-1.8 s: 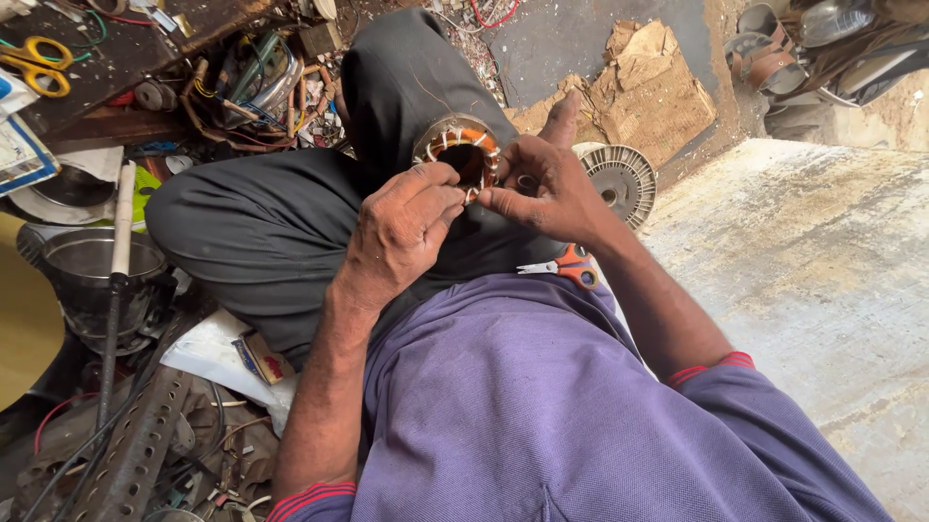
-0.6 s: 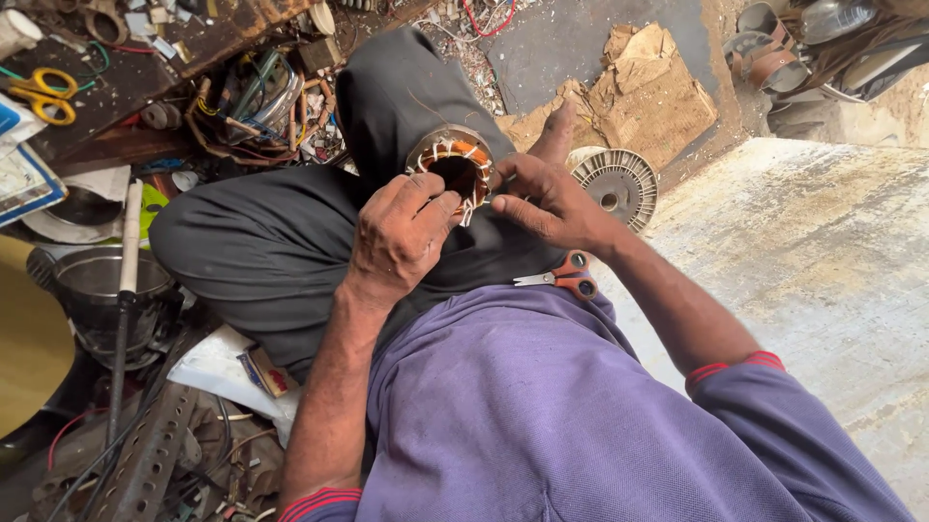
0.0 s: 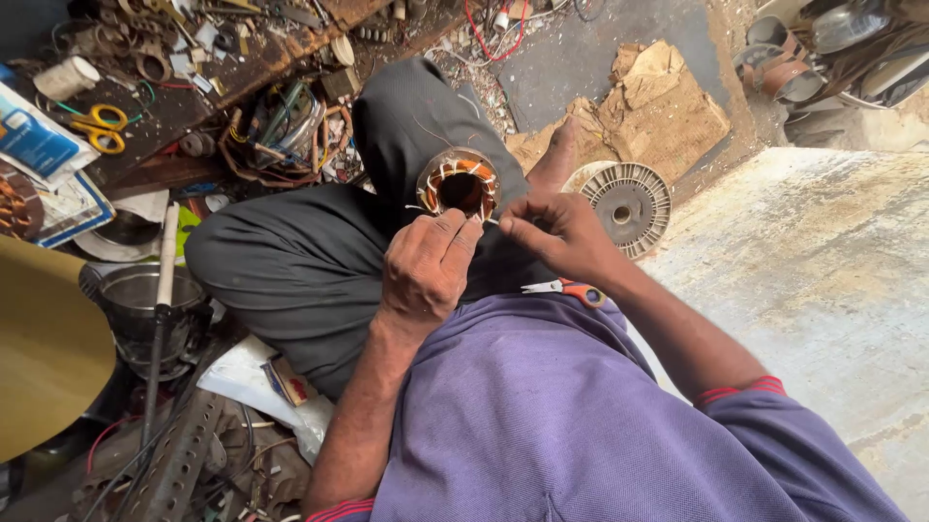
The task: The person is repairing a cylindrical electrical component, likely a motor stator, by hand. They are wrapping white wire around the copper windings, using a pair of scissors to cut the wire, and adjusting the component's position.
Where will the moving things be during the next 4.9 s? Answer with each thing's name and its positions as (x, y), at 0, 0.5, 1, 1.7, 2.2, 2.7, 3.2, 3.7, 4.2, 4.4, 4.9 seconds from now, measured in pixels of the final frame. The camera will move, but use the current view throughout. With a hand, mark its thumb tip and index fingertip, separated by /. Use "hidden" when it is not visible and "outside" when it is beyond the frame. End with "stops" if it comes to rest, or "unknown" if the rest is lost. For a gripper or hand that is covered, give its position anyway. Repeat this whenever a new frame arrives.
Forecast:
copper-wound motor stator: (457, 186) (457, 186) (453, 197) (463, 188) (452, 189) (452, 189) (452, 189) (452, 189) (469, 189) (473, 194) (481, 205)
white binding string: (488, 220) (490, 221) (488, 226) (499, 242) (543, 354) (457, 303) (429, 262) (434, 244) (462, 236) (467, 238) (492, 229)
left hand: (471, 233)/(473, 216) (486, 240)/(479, 217) (479, 225)/(458, 222) (444, 217)/(444, 213) (506, 364)/(518, 340) (456, 323)/(449, 291) (466, 289)/(467, 266) (401, 248)/(404, 231) (440, 184)/(428, 195) (458, 194)/(444, 205) (459, 203)/(446, 220)
right hand: (507, 225)/(506, 225) (510, 221)/(502, 226) (501, 223)/(501, 223) (528, 259)/(539, 250) (637, 367)/(644, 354) (565, 268)/(568, 268) (498, 283)/(495, 274) (519, 235)/(517, 236) (499, 253)/(504, 235) stops

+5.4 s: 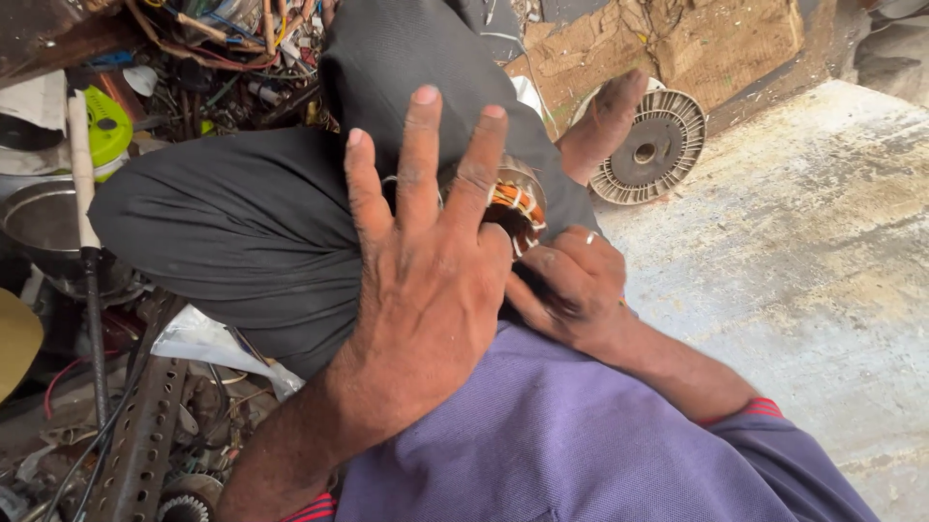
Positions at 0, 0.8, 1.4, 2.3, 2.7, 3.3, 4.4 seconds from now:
copper-wound motor stator: (504, 210) (477, 246) stops
white binding string: (518, 258) (493, 347) (536, 329) (493, 278) (487, 268) (485, 264) (492, 261)
left hand: (496, 245)/(463, 270) (506, 408)/(479, 399) (495, 315)/(485, 298) (476, 290)/(465, 292) (483, 271)/(478, 274) (483, 281)/(478, 279) (477, 289)/(486, 276)
right hand: (500, 271)/(520, 251) (571, 339)/(579, 336) (755, 498)/(771, 450) (504, 285)/(510, 274) (502, 276)/(510, 262) (501, 269)/(507, 256) (494, 279)/(493, 261)

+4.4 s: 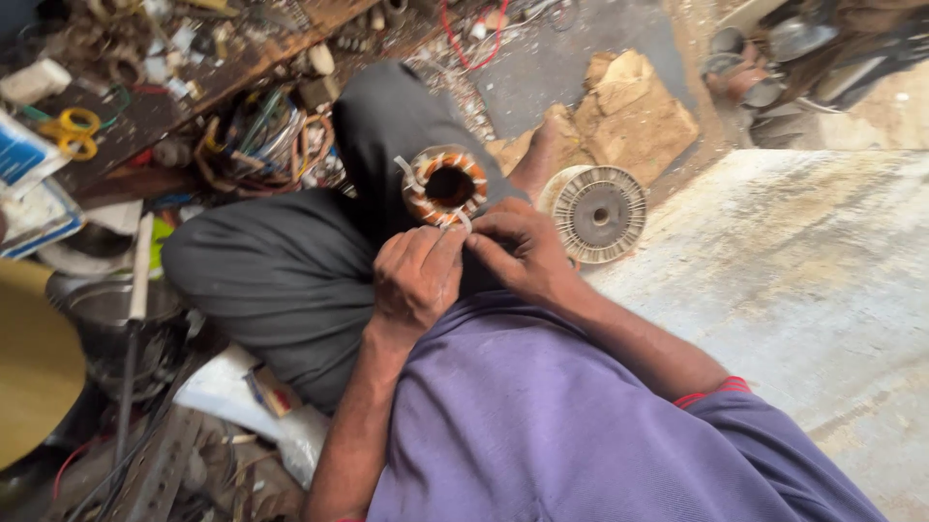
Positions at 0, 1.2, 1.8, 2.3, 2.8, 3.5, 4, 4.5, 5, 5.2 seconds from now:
copper-wound motor stator: (446, 184) (446, 184) (446, 184) (446, 184) (446, 184) (446, 184) (431, 217) (430, 214) (431, 210) (435, 207)
white binding string: (464, 222) (442, 247) (434, 240) (442, 244) (455, 266) (374, 296) (403, 306) (419, 315) (418, 326) (424, 338)
left hand: (455, 240)/(459, 225) (433, 258)/(433, 256) (428, 257)/(430, 255) (431, 260)/(432, 255) (464, 282)/(452, 262) (327, 328)/(323, 303) (384, 341)/(379, 337) (365, 345)/(361, 337) (348, 343)/(343, 330) (332, 344)/(328, 328)
right hand: (471, 243)/(468, 230) (451, 272)/(453, 247) (447, 270)/(445, 248) (449, 267)/(448, 252) (453, 339)/(464, 324) (490, 306)/(483, 218) (421, 249)/(390, 208) (425, 245)/(393, 208) (452, 280)/(422, 270) (454, 295)/(423, 273)

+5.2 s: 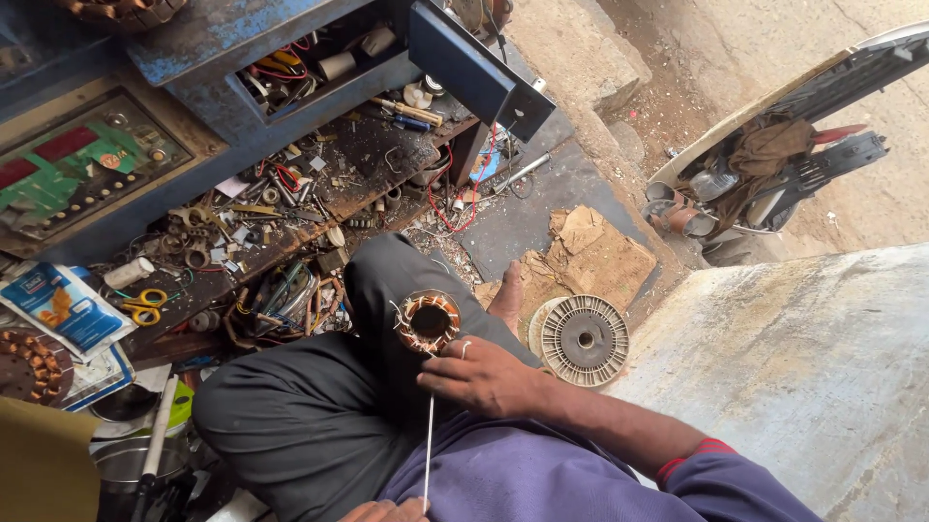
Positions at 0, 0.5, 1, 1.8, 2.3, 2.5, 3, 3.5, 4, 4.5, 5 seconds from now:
white binding string: (430, 447) (361, 441) (411, 414) (438, 378) (428, 401) (412, 396) (422, 378) (426, 371) (432, 367) (435, 367) (427, 354)
left hand: (342, 467)/(338, 451) (228, 491)/(228, 467) (380, 445)/(384, 430) (430, 392)/(428, 379) (400, 392)/(398, 389) (365, 383)/(356, 382) (392, 346)/(382, 341) (404, 347)/(395, 337) (405, 358)/(410, 338) (408, 361)/(416, 342) (424, 372)/(417, 362)
right hand: (453, 397)/(423, 379) (459, 395)/(430, 377) (441, 426)/(427, 389) (436, 404)/(436, 395) (442, 378)/(450, 375) (451, 369)/(456, 371) (448, 367)/(452, 360) (449, 369)/(455, 363) (450, 366)/(456, 361) (451, 366)/(457, 363) (466, 372)/(460, 363)

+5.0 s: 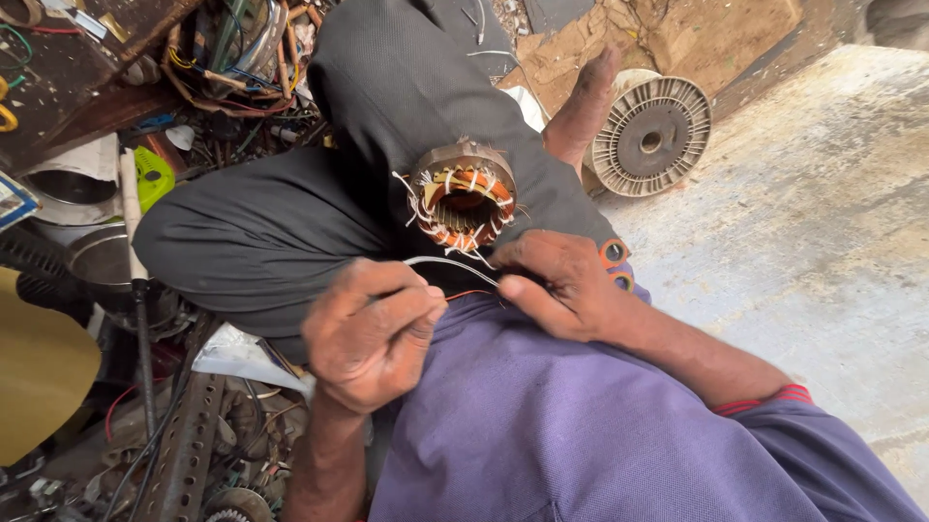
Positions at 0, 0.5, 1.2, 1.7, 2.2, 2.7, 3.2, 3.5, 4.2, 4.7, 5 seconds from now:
white binding string: (450, 262) (426, 248) (471, 254) (480, 255) (477, 251) (477, 250) (461, 255) (466, 247) (462, 278) (481, 251) (410, 281)
left hand: (444, 303)/(434, 297) (478, 302)/(484, 267) (439, 243)/(442, 230) (450, 233)/(450, 222) (449, 230)/(444, 220) (451, 229)/(443, 215) (405, 259)/(393, 246) (466, 256)/(437, 241) (442, 256)/(407, 232) (477, 257)/(461, 252) (428, 319)/(419, 319)
right hand: (502, 283)/(495, 264) (505, 283)/(494, 255) (496, 270)/(501, 260) (492, 277)/(502, 263) (490, 273)/(498, 261) (489, 273)/(493, 256) (497, 260)/(500, 246) (486, 265)/(492, 251) (496, 263)/(503, 249) (481, 261)/(498, 229) (469, 264)/(409, 185)

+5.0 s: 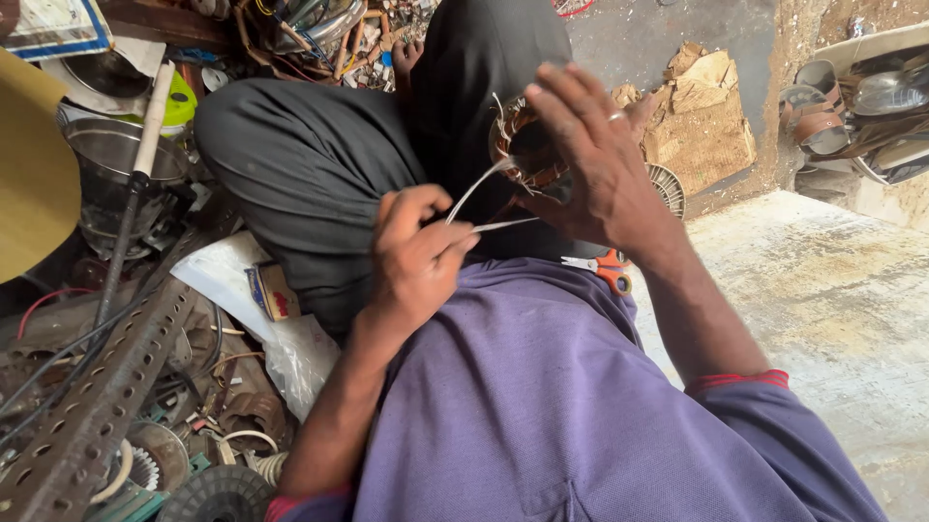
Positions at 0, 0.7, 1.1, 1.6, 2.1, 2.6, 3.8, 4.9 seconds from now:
copper-wound motor stator: (531, 145) (531, 134) (525, 134) (527, 135) (531, 141) (528, 141) (537, 135) (536, 126)
white binding string: (473, 194) (424, 274) (432, 197) (495, 198) (517, 187) (508, 194) (525, 199) (538, 170)
left hand: (473, 237)/(469, 231) (228, 454)/(238, 440) (399, 279)/(359, 221) (485, 219)/(467, 222) (506, 221)/(491, 233) (501, 245)/(489, 252) (516, 229)/(512, 228) (539, 180)/(528, 171)
right hand: (521, 204)/(531, 92) (510, 208)/(531, 83) (513, 185)/(525, 83) (497, 189)/(530, 86) (498, 173)/(529, 86) (506, 183)/(528, 93) (544, 190)/(543, 194) (539, 191)/(534, 199)

